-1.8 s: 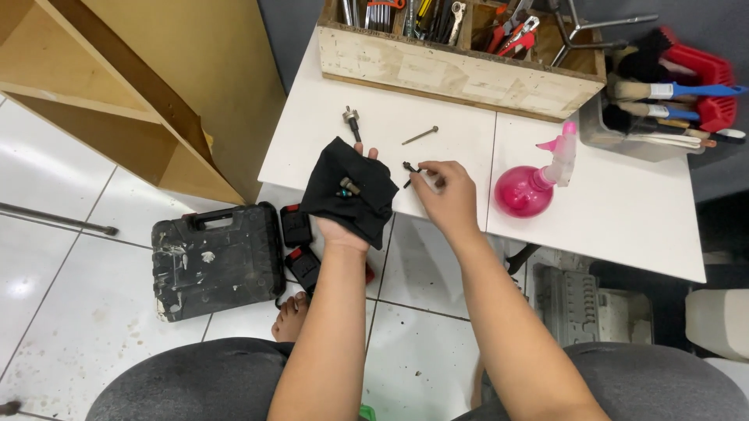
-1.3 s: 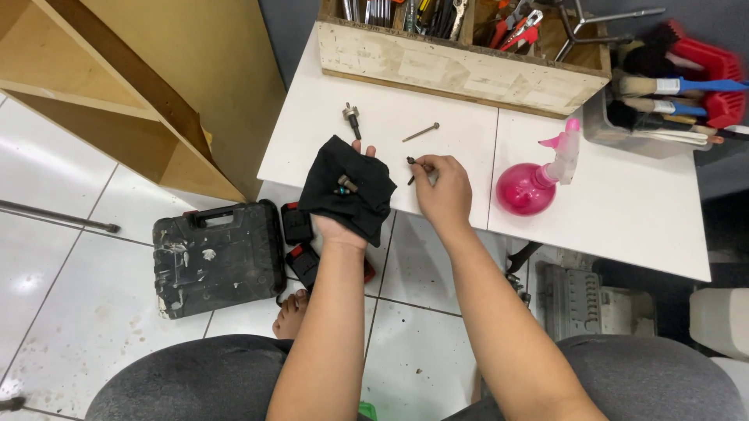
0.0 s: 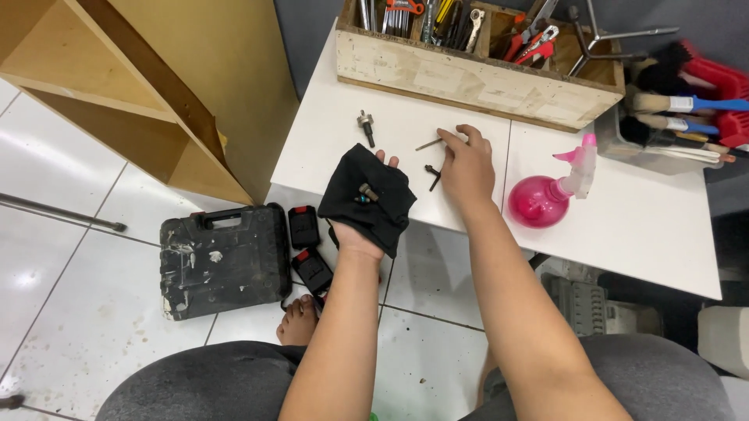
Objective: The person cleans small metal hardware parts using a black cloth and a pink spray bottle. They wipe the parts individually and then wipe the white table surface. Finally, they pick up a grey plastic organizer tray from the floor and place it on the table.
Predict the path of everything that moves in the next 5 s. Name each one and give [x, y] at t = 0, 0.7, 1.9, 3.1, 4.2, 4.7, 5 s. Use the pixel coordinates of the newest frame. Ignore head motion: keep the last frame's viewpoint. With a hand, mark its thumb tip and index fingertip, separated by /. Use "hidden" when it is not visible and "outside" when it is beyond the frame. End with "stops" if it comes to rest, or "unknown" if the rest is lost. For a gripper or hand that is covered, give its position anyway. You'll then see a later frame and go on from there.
black cloth: [367, 198] [375, 196] [452, 200] [418, 192] [423, 195] [429, 209] [429, 215]
pink spray bottle: [543, 198] [543, 198] [537, 198] [499, 264] [526, 225] [535, 203] [530, 200]
small teal metal part: [363, 199] [382, 195] [451, 196] [420, 191] [419, 195] hidden hidden
short thick metal bolt: [367, 191] [387, 185] [461, 192] [427, 185] [427, 189] hidden hidden
long thin metal bit: [429, 144] [376, 188] [446, 202] [413, 196] [414, 198] hidden hidden
left hand: [351, 171]/[373, 158] [348, 175]/[391, 152] [410, 172]/[456, 167] [372, 168]/[419, 170] [376, 167]/[425, 180] [399, 158]/[424, 188] [394, 158]/[418, 197]
right hand: [453, 150]/[441, 136] [398, 196]/[395, 188] [544, 184]/[571, 147] [461, 239]/[449, 232] [513, 190]/[515, 182] [545, 164]/[580, 150] [526, 175]/[574, 148]

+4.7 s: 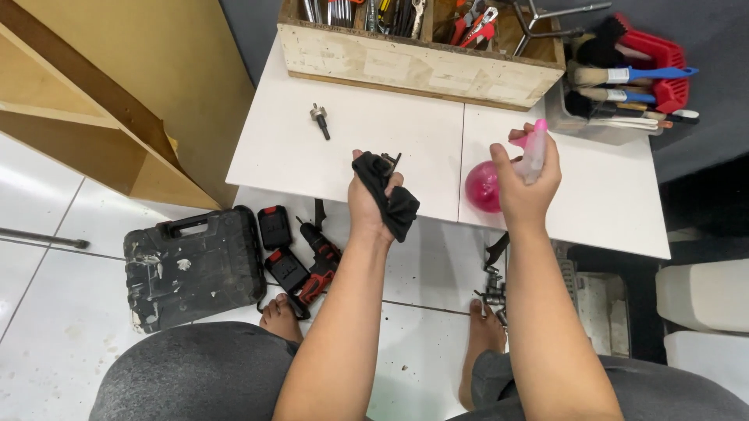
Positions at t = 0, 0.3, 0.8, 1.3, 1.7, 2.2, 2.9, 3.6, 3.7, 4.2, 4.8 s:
black cloth: [386, 196] [387, 203] [388, 199] [395, 189] [381, 176] [383, 178] hidden hidden hidden hidden hidden
long thin metal bit: hidden hidden hidden hidden [376, 177] [377, 180] [394, 182] [433, 107] [436, 94] [504, 17] hidden
left hand: [352, 148]/[379, 177] [347, 149]/[374, 185] [358, 153]/[375, 173] [350, 160]/[391, 138] unknown
right hand: [494, 143]/[526, 127] [477, 156]/[521, 125] [460, 172]/[484, 149] [416, 173]/[414, 146] [395, 194]/[383, 178] [398, 204]/[379, 182] [414, 177]/[395, 168] [452, 103]/[442, 94] [453, 92]/[446, 85] [505, 24]/[504, 20] [513, 51]/[512, 50]

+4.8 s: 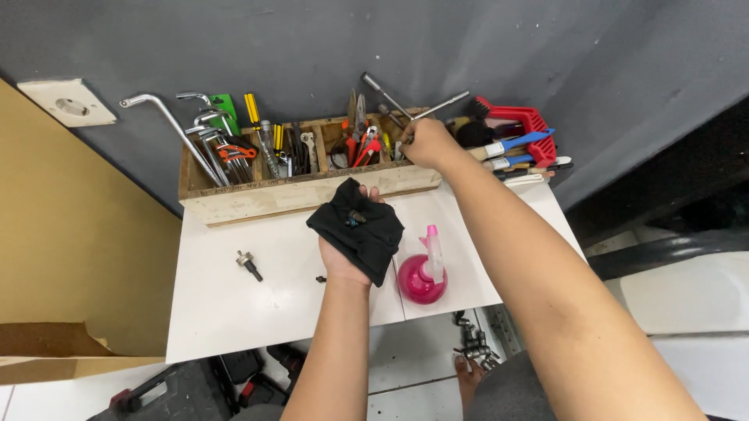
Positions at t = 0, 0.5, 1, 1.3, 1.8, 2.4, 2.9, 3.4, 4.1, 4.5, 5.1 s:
black cloth: hidden hidden hidden hidden hidden hidden hidden hidden [309, 240] [290, 298] [283, 319]
small teal metal part: hidden hidden hidden hidden hidden [362, 217] [369, 183] [406, 146] hidden hidden hidden
short thick metal bolt: hidden hidden [378, 205] [403, 144] [407, 145] hidden hidden hidden hidden hidden hidden
right hand: [402, 144]/[402, 140] [365, 189]/[364, 175] [378, 220]/[371, 203] [401, 155]/[399, 134] [407, 150]/[407, 140] [364, 220]/[354, 203] [371, 194]/[366, 178] [406, 152]/[403, 138] [316, 222]/[305, 191] [302, 261]/[297, 240] [335, 272]/[331, 264]

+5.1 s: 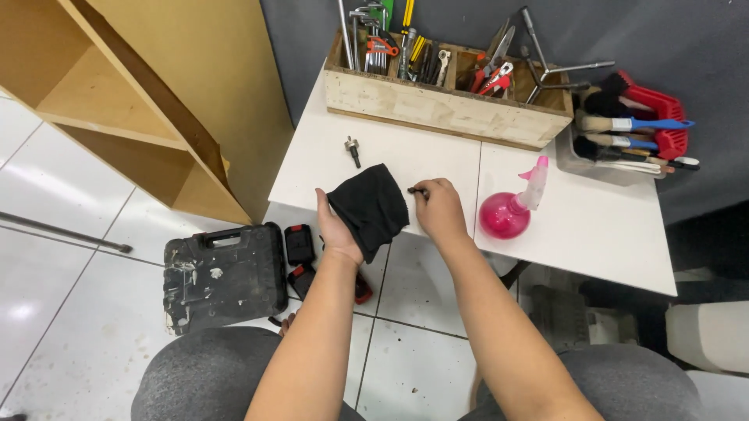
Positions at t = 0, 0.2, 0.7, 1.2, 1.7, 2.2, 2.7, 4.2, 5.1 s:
black cloth: [370, 209] [372, 208] [369, 204] [394, 200] [425, 190] [413, 189] [404, 191] [409, 208] [417, 187]
pink spray bottle: [508, 212] [508, 212] [508, 212] [508, 212] [505, 211] [480, 250] [466, 252] [499, 198] [499, 198]
black drill chuck key: [417, 191] [417, 190] [384, 193] [395, 195] [427, 185] [418, 187] [409, 189] hidden hidden
left hand: [317, 187]/[363, 178] [318, 188]/[364, 179] [327, 182]/[374, 175] [343, 180]/[388, 173] [374, 173]/[420, 163] [370, 168]/[416, 160] [361, 169]/[407, 164] [387, 167]/[404, 187] [395, 179]/[420, 172]
right hand: [419, 195]/[418, 188] [423, 193]/[420, 188] [391, 192]/[392, 177] [476, 164]/[500, 139] [498, 190]/[539, 158] [441, 222]/[437, 215] [427, 226]/[422, 220] [440, 195]/[439, 186] [415, 199]/[413, 192]

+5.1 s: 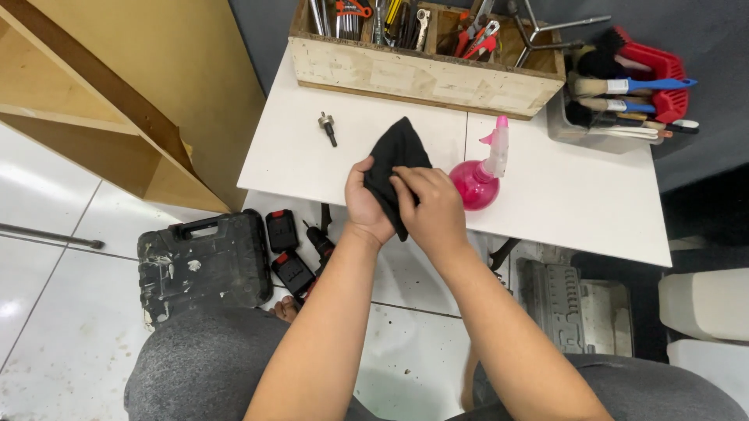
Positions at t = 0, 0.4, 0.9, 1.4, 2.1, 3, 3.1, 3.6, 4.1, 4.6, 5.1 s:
black cloth: [396, 167] [380, 171] [404, 171] [409, 182] [377, 176] [333, 142] [335, 140] [326, 136] [319, 141] [367, 157] [388, 186]
black drill chuck key: hidden [378, 182] [397, 167] [415, 152] [377, 160] [352, 76] [347, 56] [343, 31] hidden hidden hidden
left hand: [372, 159]/[398, 150] [347, 152]/[366, 134] [387, 146]/[416, 144] [391, 149]/[422, 149] [355, 151]/[384, 146] [295, 120]/[326, 111] [294, 120]/[325, 111] [285, 123]/[313, 113] [277, 129]/[305, 120] [353, 135]/[359, 125] [334, 148]/[369, 150]
right hand: [393, 180]/[391, 173] [385, 183]/[379, 177] [407, 164]/[410, 159] [419, 157]/[422, 152] [387, 160]/[388, 153] [361, 73]/[365, 67] [355, 52]/[360, 47] [342, 13]/[345, 4] [336, 24]/[336, 18] [377, 123]/[382, 135] [410, 135]/[404, 149]

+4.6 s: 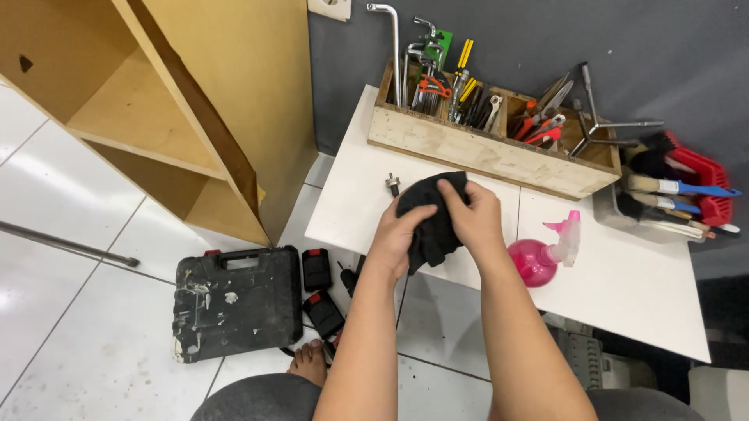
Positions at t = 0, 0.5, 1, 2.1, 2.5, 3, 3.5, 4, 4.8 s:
black cloth: [431, 220] [449, 251] [389, 233] [467, 238] [461, 248] [456, 250] [456, 249] [461, 244] [462, 253]
metal hole saw bit: [392, 185] [392, 185] [392, 185] [449, 212] [472, 222] [468, 234] [480, 222] stops
left hand: [427, 203]/[429, 191] [400, 208]/[434, 214] [372, 204]/[416, 200] [459, 223]/[470, 217] [468, 227]/[469, 238] [460, 220]/[462, 231] [469, 231]/[467, 233] [479, 239]/[477, 239] [471, 247]/[472, 254]
right hand: [441, 188]/[442, 199] [477, 207]/[469, 218] [411, 180]/[415, 182] [468, 240]/[466, 232] [477, 238]/[466, 230] [461, 245]/[466, 229] [474, 235]/[472, 226] [478, 231]/[481, 220] [475, 228]/[474, 221]

